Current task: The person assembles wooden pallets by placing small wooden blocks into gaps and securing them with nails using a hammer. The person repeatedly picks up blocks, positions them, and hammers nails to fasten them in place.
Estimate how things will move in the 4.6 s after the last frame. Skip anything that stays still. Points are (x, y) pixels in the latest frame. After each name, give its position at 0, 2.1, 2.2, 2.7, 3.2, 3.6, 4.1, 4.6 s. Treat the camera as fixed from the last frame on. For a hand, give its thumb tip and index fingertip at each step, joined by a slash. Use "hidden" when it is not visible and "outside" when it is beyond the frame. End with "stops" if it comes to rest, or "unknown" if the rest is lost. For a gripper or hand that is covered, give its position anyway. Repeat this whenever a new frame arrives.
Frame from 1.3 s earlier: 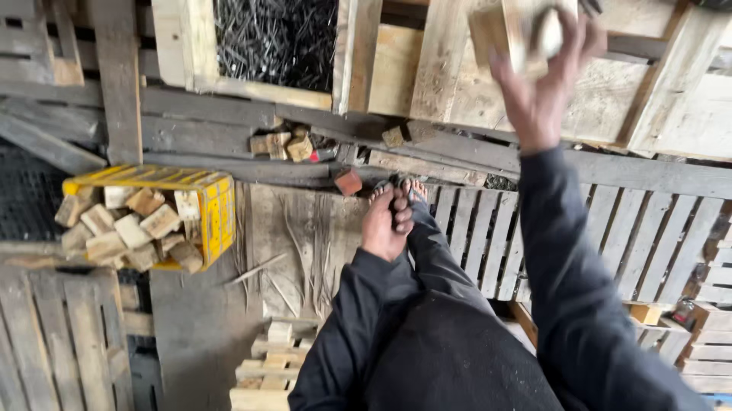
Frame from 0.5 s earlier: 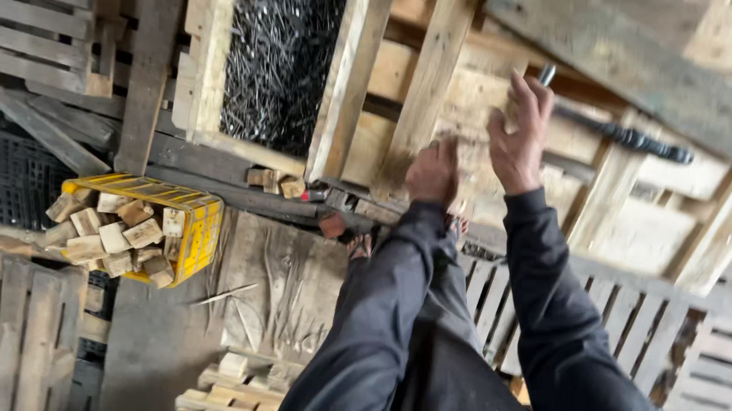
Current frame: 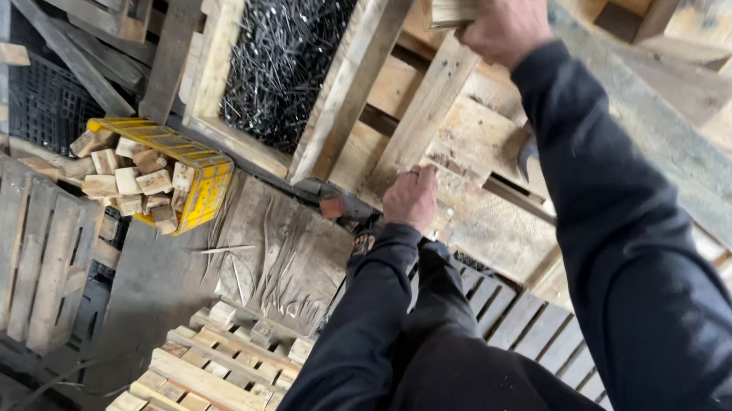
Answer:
stained pale wooden block: (435, 192) (435, 206) (436, 207) (434, 213) (433, 213) (434, 216) (410, 212) (406, 217)
pale wooden block: (454, 11) (473, 237) (474, 233) (482, 244) (468, 233) (469, 238) (466, 247) (466, 247)
left hand: (432, 175)/(428, 171) (433, 162)/(427, 160) (435, 158)/(429, 158) (441, 168)/(434, 161) (441, 168)/(435, 157) (439, 172)/(432, 166) (456, 184)/(452, 176) (463, 211)/(462, 201)
right hand: (468, 33)/outside (474, 262)/(494, 217) (479, 258)/(495, 219) (467, 262)/(514, 236) (455, 247)/(494, 218) (463, 261)/(506, 223) (512, 263)/(514, 240) (648, 77)/(665, 64)

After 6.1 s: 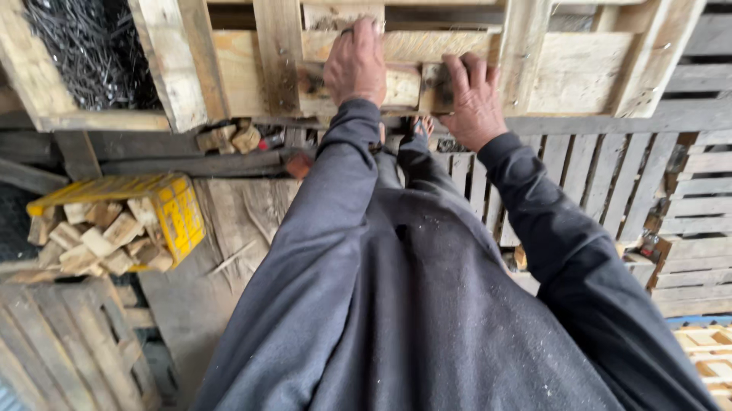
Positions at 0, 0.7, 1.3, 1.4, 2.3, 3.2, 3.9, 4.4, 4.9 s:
stained pale wooden block: (320, 87) (328, 100) stops
pale wooden block: (396, 87) (383, 84) (444, 84) (449, 81) (464, 70) (469, 89) (469, 89) hidden hidden
dark-ended wooden block: (446, 88) (527, 78) (585, 82) (589, 82) (608, 88) (608, 88) (608, 88) (596, 95) (585, 102)
gray weathered plank: hidden hidden hidden hidden outside outside (500, 71) (457, 94) (458, 87)
left hand: (378, 25)/(371, 19) (396, 121)/(368, 61) (425, 91)/(426, 55) (430, 87)/(430, 47) (503, 44)/(499, 41) outside/(406, 3) (671, 52)/outside (487, 146)/(501, 44) (538, 130)/(543, 61)
right hand: (442, 118)/(449, 56) (519, 107)/(545, 52) (597, 104)/(605, 48) (595, 101)/(602, 39) outside (540, 85)/(580, 33) (424, 161)/(443, 102) (551, 186)/(572, 168) (549, 126)/(591, 72)

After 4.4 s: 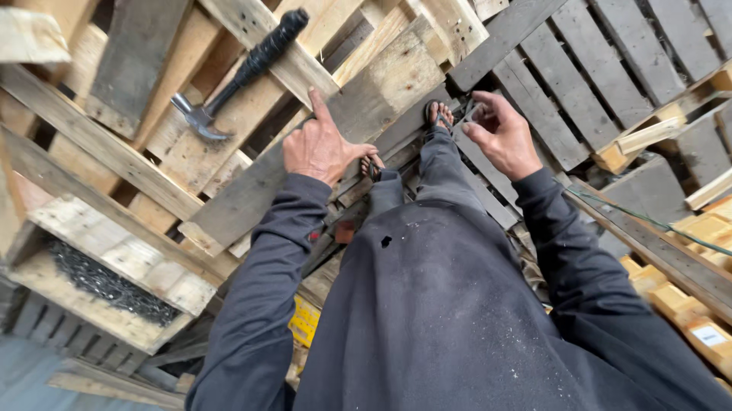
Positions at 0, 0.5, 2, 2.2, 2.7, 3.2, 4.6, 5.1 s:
dark-ended wooden block: (419, 39) (420, 48) (422, 46) (424, 54) (424, 48) hidden hidden hidden
gray weathered plank: (315, 143) (312, 137) (312, 138) (314, 141) (316, 142) (289, 147) (310, 129) (307, 134)
claw hammer with black grip: (240, 78) (240, 78) (240, 78) (240, 78) (240, 78) (228, 59) (524, 105) (477, 108)
handful of nails: hidden hidden hidden hidden hidden (315, 102) (389, 64) (399, 55)
left hand: (375, 152)/(307, 88) (411, 98)/(357, 57) (423, 89)/(369, 41) (419, 94)/(363, 44) (425, 93)/(367, 38) (292, 93)/(303, 74) (413, 53)/(412, 48) (425, 54)/(419, 43)
right hand: (464, 130)/(473, 97) (427, 80)/(408, 18) (422, 83)/(411, 22) (417, 92)/(404, 29) (438, 80)/(409, 24) (294, 41)/(266, 23) (497, 164)/(503, 162) (485, 158)/(490, 150)

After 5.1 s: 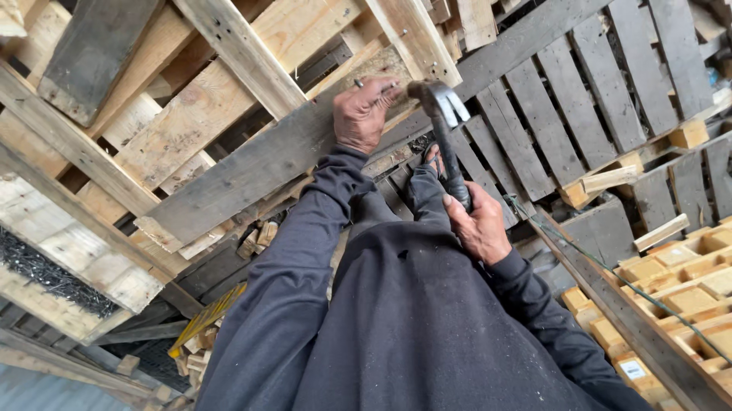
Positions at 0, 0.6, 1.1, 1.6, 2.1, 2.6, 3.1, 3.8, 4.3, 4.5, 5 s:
gray weathered plank: (274, 152) (271, 151) (268, 148) (263, 152) (262, 153) (262, 146) (261, 145) (270, 146) stops
claw hammer with black grip: (446, 148) (504, 155) (629, 283) (665, 289) (676, 292) (451, 132) (441, 128) (450, 133) (546, 212) (452, 136) (421, 137)
handful of nails: (375, 89) (379, 72) (354, 52) (349, 57) (341, 56) (352, 83) (361, 110) (368, 68) (334, 41) (317, 50) (311, 48)
left hand: (400, 92)/(396, 81) (388, 68)/(396, 48) (353, 43)/(356, 36) (351, 42)/(352, 42) (345, 41)/(344, 38) (326, 30)/(348, 43) (338, 88)/(351, 78) (382, 62)/(377, 55) (345, 45)/(339, 30) (316, 43)/(313, 39) (319, 43)/(306, 35)
right hand: (447, 199)/(453, 190) (470, 202)/(474, 197) (528, 214)/(510, 187) (641, 204)/(610, 178) (656, 202)/(629, 175) (459, 162)/(466, 172) (446, 154)/(455, 163) (459, 178)/(463, 187) (505, 217)/(490, 197) (451, 156)/(462, 155) (439, 160)/(450, 154)

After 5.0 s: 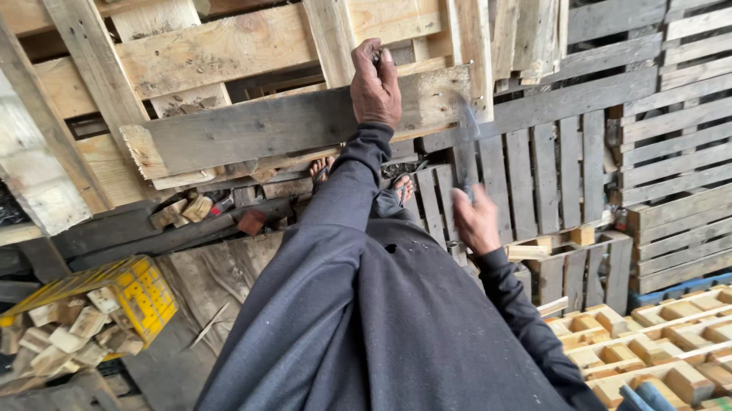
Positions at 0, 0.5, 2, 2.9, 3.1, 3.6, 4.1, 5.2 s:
stained pale wooden block: (183, 178) (183, 178) (183, 178) (161, 76) (147, 64) (145, 70) hidden hidden
gray weathered plank: (297, 122) (298, 124) (316, 103) (301, 112) (322, 125) (342, 131) (343, 122) (339, 124)
claw hammer with black grip: (467, 160) (507, 169) hidden (326, 26) (326, 26) hidden hidden hidden
left hand: (386, 54)/(376, 43) (387, 57)/(381, 46) (168, 173)/(102, 139) (162, 175)/(111, 99) (171, 183)/(127, 114) (296, 185)/(252, 105) (310, 155)/(280, 98) (304, 153)/(281, 108)
right hand: (457, 187)/(463, 186) (472, 182)/(472, 186) unknown

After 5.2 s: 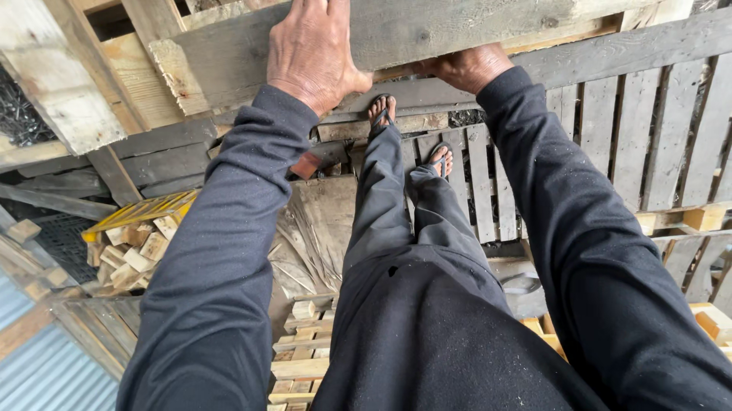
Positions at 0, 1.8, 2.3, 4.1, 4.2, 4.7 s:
gray weathered plank: (417, 29) (410, 18) (410, 14) (400, 7) stops
claw hammer with black grip: hidden hidden (496, 115) (467, 104) (490, 70) (484, 81)
left hand: (367, 70)/outside outside outside (381, 57)/outside (384, 60)/outside (387, 71)/outside

